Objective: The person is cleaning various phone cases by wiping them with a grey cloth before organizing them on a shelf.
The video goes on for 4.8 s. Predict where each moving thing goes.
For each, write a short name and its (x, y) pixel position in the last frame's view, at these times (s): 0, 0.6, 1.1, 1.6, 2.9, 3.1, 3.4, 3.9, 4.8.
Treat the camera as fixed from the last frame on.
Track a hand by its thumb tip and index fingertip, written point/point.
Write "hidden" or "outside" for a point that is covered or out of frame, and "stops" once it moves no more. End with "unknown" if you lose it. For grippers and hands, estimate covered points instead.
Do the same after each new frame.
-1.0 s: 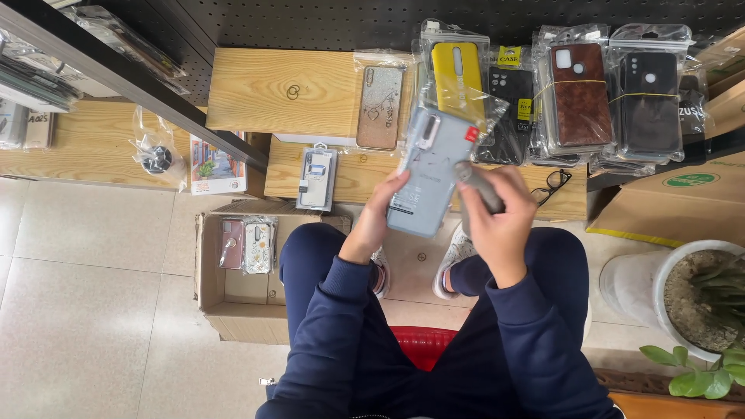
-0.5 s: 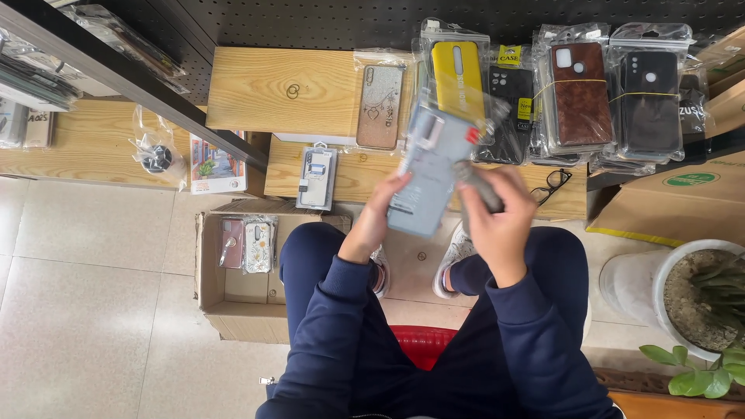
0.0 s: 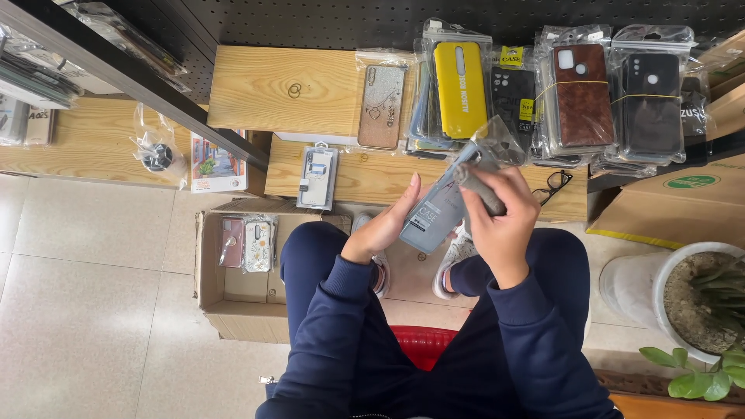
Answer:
light blue phone case in clear bag: (446, 200) (448, 187) (430, 171) (438, 179) (415, 160) (432, 174) (449, 179) (453, 197) (433, 167)
rolled grey cloth: (481, 192) (458, 201) (467, 195) (494, 185) (460, 197) (486, 187) (506, 178) (512, 175) (433, 220)
left hand: (427, 175)/(450, 181) (399, 164)/(445, 178) (413, 166)/(420, 155) (420, 172)/(418, 166) (389, 158)/(398, 145) (399, 173)/(405, 161) (430, 176)/(430, 157) (431, 186)/(450, 193) (391, 159)/(440, 152)
right hand: (461, 175)/(465, 171) (448, 191)/(443, 180) (458, 186)/(452, 174) (481, 175)/(483, 168) (442, 192)/(446, 190) (468, 176)/(474, 175) (492, 164)/(496, 165) (498, 164)/(503, 165) (424, 212)/(415, 204)

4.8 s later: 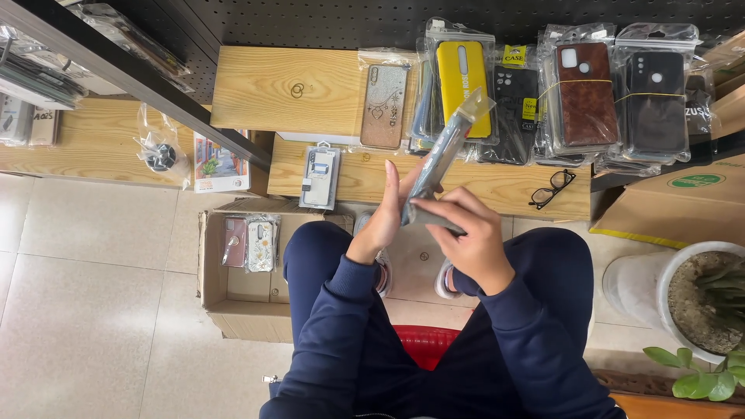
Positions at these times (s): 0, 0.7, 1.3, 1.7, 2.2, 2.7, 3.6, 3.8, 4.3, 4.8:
light blue phone case in clear bag: (435, 166) (436, 169) (419, 146) (456, 183) (458, 200) (448, 177) (438, 181) (414, 160) (429, 170) (443, 185)
rolled grey cloth: (435, 219) (463, 196) (473, 196) (516, 177) (484, 189) (425, 218) (482, 184) (447, 203) (459, 194) (441, 206)
left hand: (393, 158)/(443, 151) (418, 172)/(443, 148) (406, 158)/(408, 135) (445, 191)/(459, 178) (457, 210)/(465, 185) (384, 160)/(428, 167) (409, 163)/(414, 195) (381, 151)/(396, 180) (398, 154)/(398, 192) (409, 165)/(404, 205)
right hand: (426, 211)/(417, 203) (455, 191)/(452, 180) (454, 187)/(456, 181) (505, 164)/(510, 159) (472, 174)/(471, 169) (425, 218)/(411, 210) (472, 176)/(469, 170) (435, 198)/(432, 190) (445, 187)/(444, 180) (434, 200)/(422, 194)

